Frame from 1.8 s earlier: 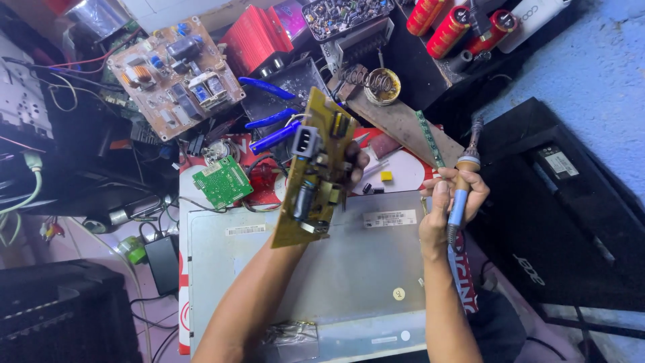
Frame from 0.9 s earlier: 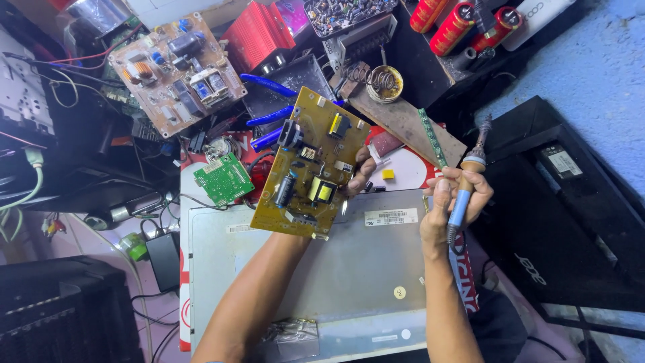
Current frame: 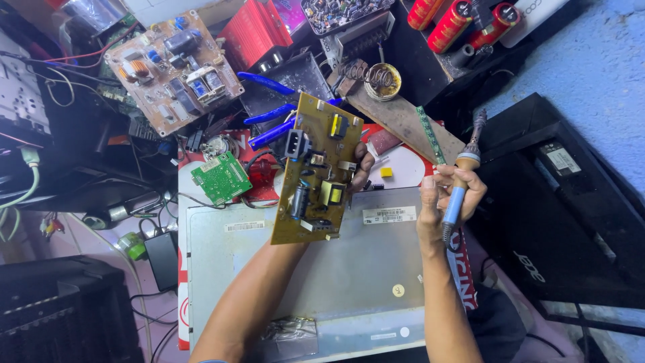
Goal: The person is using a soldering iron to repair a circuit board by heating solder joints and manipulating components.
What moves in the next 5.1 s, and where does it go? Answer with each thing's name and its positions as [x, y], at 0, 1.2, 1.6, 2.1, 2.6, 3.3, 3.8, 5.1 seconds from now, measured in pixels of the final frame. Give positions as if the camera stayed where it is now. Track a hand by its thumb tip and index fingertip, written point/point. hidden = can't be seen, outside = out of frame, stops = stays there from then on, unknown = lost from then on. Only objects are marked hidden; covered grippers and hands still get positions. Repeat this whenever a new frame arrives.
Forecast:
yellow circuit board: [315, 169] [327, 179] [329, 179] [331, 178] [335, 181] [332, 187] [324, 186] [341, 193]
blue-handled soldering iron: [463, 177] [462, 180] [462, 178] [461, 177] [459, 178] [454, 177] [451, 177] [428, 183]
left hand: [302, 166]/[310, 174] [306, 174]/[317, 180] [307, 176]/[319, 181] [305, 178]/[318, 183] [304, 183]/[318, 186] [304, 187]/[322, 188] [303, 190]/[324, 192] [343, 151]/[364, 146]
right hand: [429, 175]/[456, 173] [426, 176]/[456, 173] [425, 176]/[455, 173] [423, 177]/[456, 172] [415, 182]/[453, 175] [408, 185]/[447, 175] [404, 186]/[444, 176] [378, 208]/[419, 183]

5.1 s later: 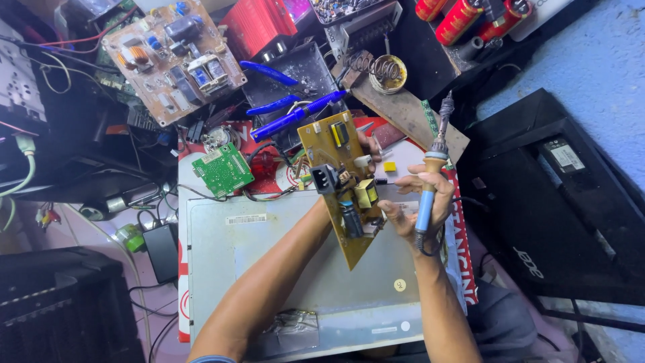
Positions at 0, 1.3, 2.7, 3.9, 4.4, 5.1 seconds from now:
yellow circuit board: [343, 186] [349, 183] [373, 182] [383, 189] stops
blue-handled soldering iron: [432, 175] [453, 175] [474, 174] [471, 172] stops
left hand: [345, 143]/[367, 138] [334, 178]/[349, 176] [367, 130]/[374, 145] [365, 130]/[364, 146] [369, 133]/[369, 150] [380, 141]/[372, 149]
right hand: [381, 200]/[423, 175] [399, 187]/[446, 173] [438, 170]/[475, 174] [429, 163]/[471, 168] [432, 167]/[457, 168] [433, 160]/[463, 164]

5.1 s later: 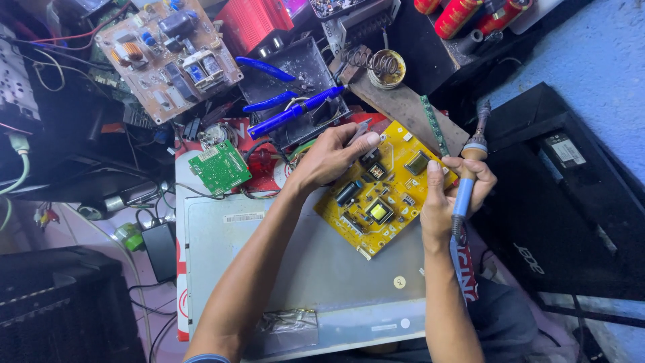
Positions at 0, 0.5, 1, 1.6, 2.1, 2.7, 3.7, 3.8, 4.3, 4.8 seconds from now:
yellow circuit board: [385, 189] [386, 188] [385, 189] [384, 188] [385, 189] [408, 196] [406, 205] [410, 204] [416, 203] [408, 198]
blue-handled soldering iron: [471, 167] [471, 166] [471, 168] [470, 167] [474, 168] [469, 162] [450, 152] [451, 150] [455, 145] [460, 156]
metal tweezers: [359, 132] [357, 134] [361, 127] [362, 135] [363, 142] [373, 142] [392, 151] [392, 149] [400, 156] [397, 156]
left hand: [380, 140]/[373, 149] [378, 143]/[371, 146] [359, 125]/[365, 137] [357, 110]/[370, 108] [383, 160]/[364, 150] [391, 154]/[383, 163] [421, 166]/[410, 152] [419, 163]/[406, 155] [417, 176]/[410, 167] [417, 179]/[416, 171]
right hand: [434, 158]/[465, 163] [433, 157]/[464, 161] [434, 158]/[465, 161] [432, 158]/[461, 162] [443, 162]/[471, 166] [466, 171]/[469, 161] [441, 173]/[464, 162] [444, 170]/[469, 159] [439, 171]/[474, 154] [422, 174]/[470, 155]

